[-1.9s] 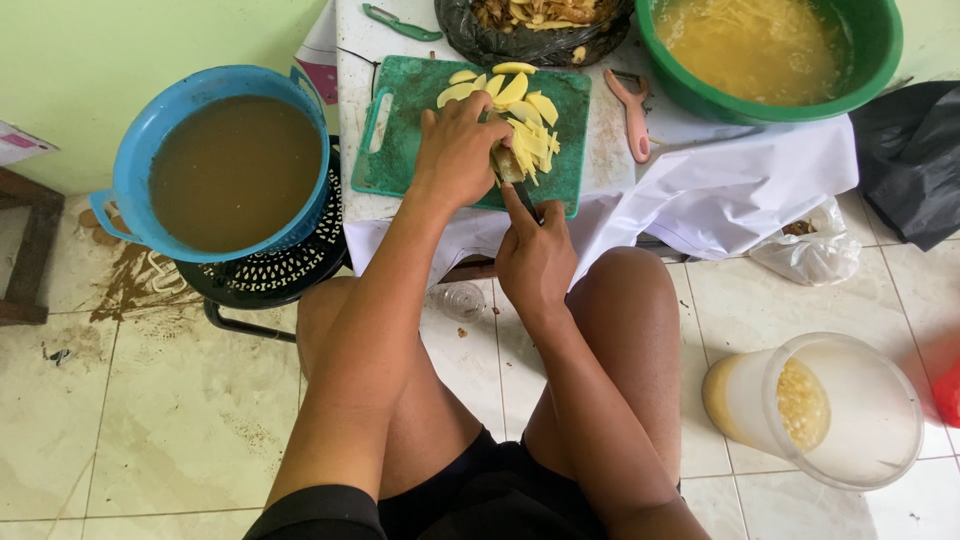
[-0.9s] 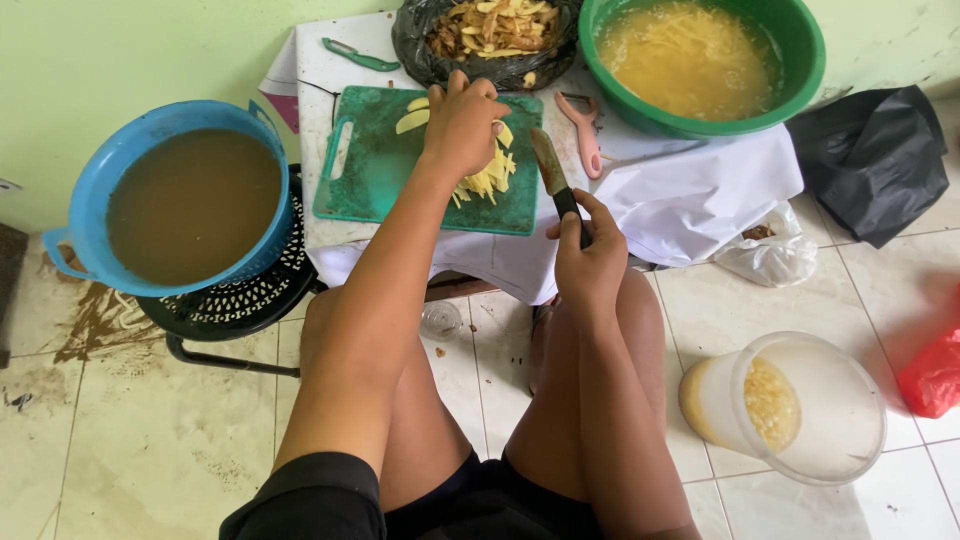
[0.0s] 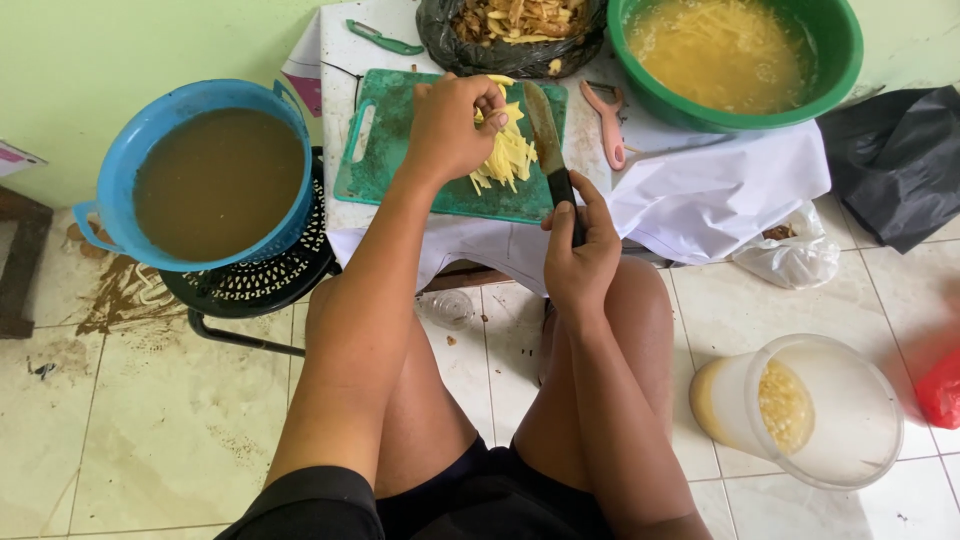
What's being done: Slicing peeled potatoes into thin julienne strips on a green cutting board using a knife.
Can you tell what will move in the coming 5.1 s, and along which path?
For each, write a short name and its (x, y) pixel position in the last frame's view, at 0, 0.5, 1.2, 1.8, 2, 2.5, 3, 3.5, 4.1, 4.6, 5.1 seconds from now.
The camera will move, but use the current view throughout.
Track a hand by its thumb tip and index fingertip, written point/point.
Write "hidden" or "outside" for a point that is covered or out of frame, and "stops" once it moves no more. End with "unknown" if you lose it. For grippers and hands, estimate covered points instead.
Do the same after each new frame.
black-handled kitchen knife: (552, 154) (550, 151) (556, 159) (478, 183) (479, 182) (471, 188) (478, 184) (455, 195) (448, 195) (449, 196) (443, 181)
peeled potato slice: hidden hidden (477, 114) (428, 130) (425, 151) (423, 171) (430, 171) stops
left hand: (507, 115)/(502, 117) (511, 116)/(506, 119) (504, 111)/(499, 113) (418, 122)/(418, 109) (414, 152)/(421, 140) (411, 170)/(416, 164) (414, 171)/(422, 162) (421, 182)/(425, 178) (432, 182)/(430, 183) stops
right hand: (566, 205)/(571, 175) (561, 205)/(569, 171) (565, 206)/(571, 176) (500, 230)/(499, 197) (497, 229)/(495, 197) (486, 233)/(483, 199) (492, 234)/(491, 198) (472, 246)/(468, 211) (464, 250)/(459, 211) (465, 254)/(458, 210) (464, 244)/(454, 199)

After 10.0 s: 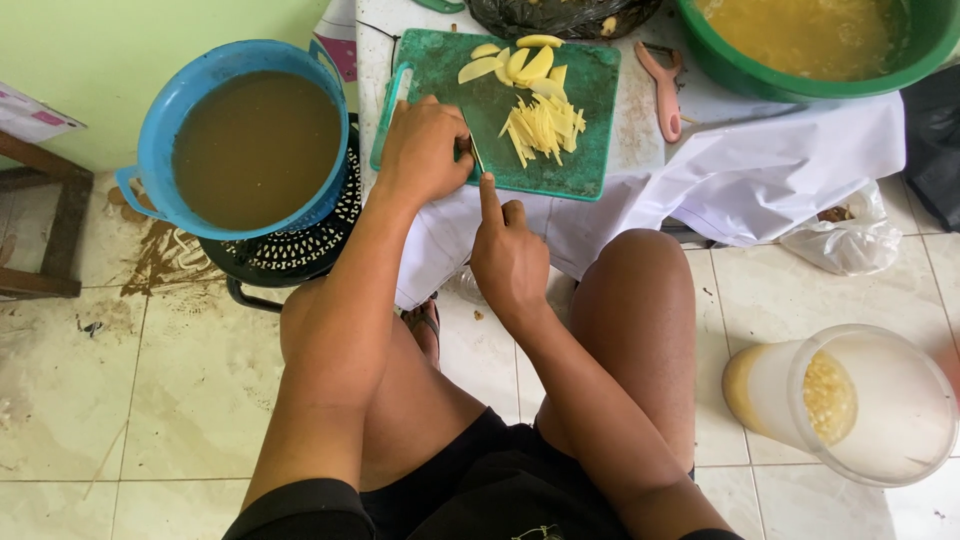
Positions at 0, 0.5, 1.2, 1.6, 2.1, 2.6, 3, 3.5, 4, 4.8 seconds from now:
black-handled kitchen knife: (478, 159) (476, 145) (475, 155) (475, 153) (485, 143) (476, 152) (475, 149) (486, 137) (490, 146) (488, 152)
left hand: (465, 150)/(461, 162) (466, 148)/(460, 160) (466, 150)/(456, 166) (462, 151)/(455, 163) (462, 156)/(460, 162) (460, 156)/(458, 158) (463, 157)/(462, 155) (459, 153)/(463, 152) (476, 144)/(472, 144) (453, 141)/(462, 140)
right hand: (502, 226)/(490, 180) (494, 209)/(485, 162) (495, 226)/(486, 175) (490, 220)/(484, 172) (491, 211)/(494, 162) (486, 223)/(485, 172) (489, 220)/(482, 168) (499, 210)/(497, 158) (503, 216)/(501, 165) (508, 215)/(501, 172)

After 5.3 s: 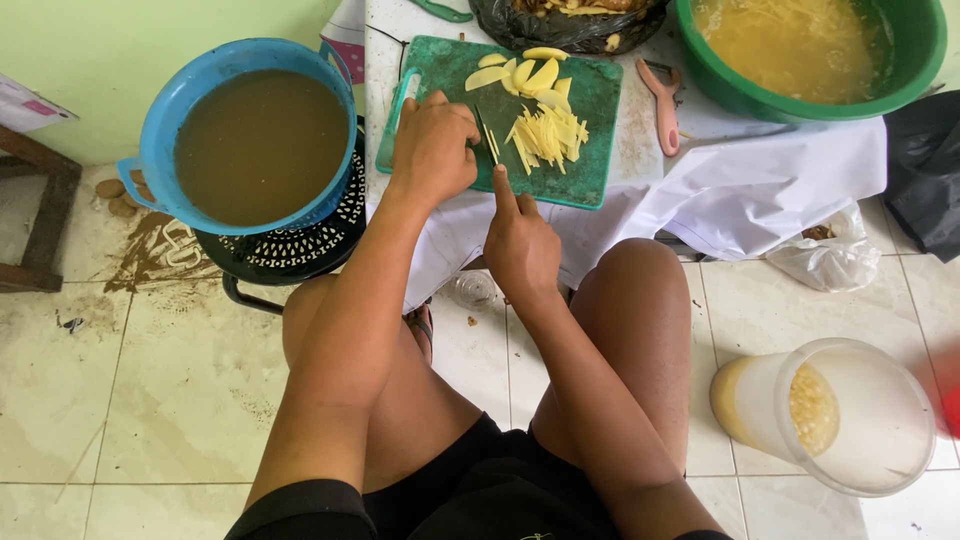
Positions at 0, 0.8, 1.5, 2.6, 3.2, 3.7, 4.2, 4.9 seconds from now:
black-handled kitchen knife: (492, 156) (489, 156) (541, 140) (544, 166) (613, 56) (611, 9) outside outside
peeled potato slice: (485, 78) (485, 78) (485, 78) (485, 78) (485, 78) (496, 57) (497, 71) hidden
left hand: (463, 147)/(475, 143) (433, 130)/(456, 130) (488, 162)/(524, 143) (528, 165)/(558, 142) (435, 100)/(442, 66) (501, 74)/(499, 62) (480, 95)/(499, 68) (483, 92)/(500, 68)
right hand: (511, 219)/(502, 170) (510, 214)/(502, 175) (555, 195)/(545, 162) (554, 206)/(542, 173) (617, 122)/(599, 88) (615, 60)/(603, 41) (654, 54)/(643, 27) (646, 54)/(633, 28)

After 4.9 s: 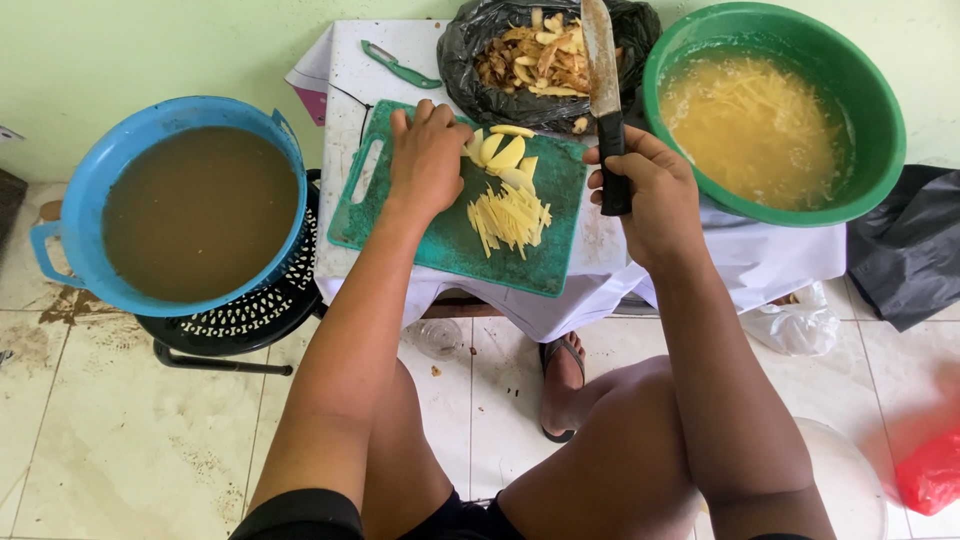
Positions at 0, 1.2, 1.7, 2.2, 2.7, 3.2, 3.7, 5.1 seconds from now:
black-handled kitchen knife: (606, 108) (449, 248) (435, 238) (437, 234) (443, 228) (434, 234) (430, 227) (441, 221)
left hand: (448, 166)/(466, 145) (403, 215)/(401, 208) (413, 222)/(418, 222) (414, 219)/(420, 220) (415, 218)/(419, 224) (413, 223)/(419, 226) stops
right hand: (610, 163)/(598, 132) (479, 297)/(466, 254) (474, 295)/(450, 254) (476, 303)/(451, 255) (480, 295)/(455, 244) (474, 303)/(447, 252) (470, 290)/(444, 245) (474, 286)/(455, 241)

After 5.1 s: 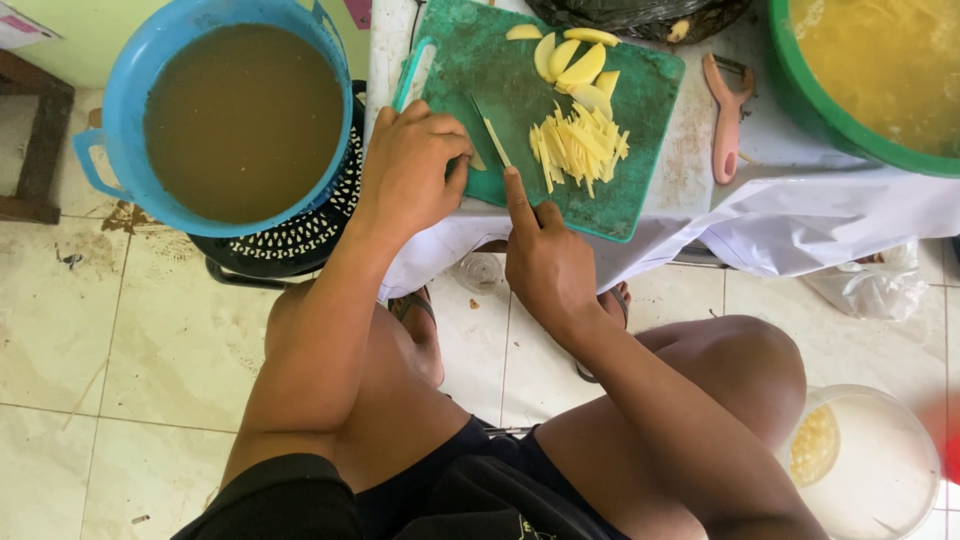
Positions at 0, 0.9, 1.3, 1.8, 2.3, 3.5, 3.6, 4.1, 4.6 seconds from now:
black-handled kitchen knife: (498, 150) (482, 163) (496, 152) (480, 165) (495, 149) (490, 151) (485, 156) (478, 164) (489, 151)
right hand: (528, 227)/(512, 175) (518, 242)/(495, 185) (526, 230)/(508, 175) (520, 246)/(497, 190) (524, 225)/(510, 173) (521, 226)/(503, 176) (518, 235)/(499, 181) (513, 242)/(493, 186) (517, 231)/(502, 175)

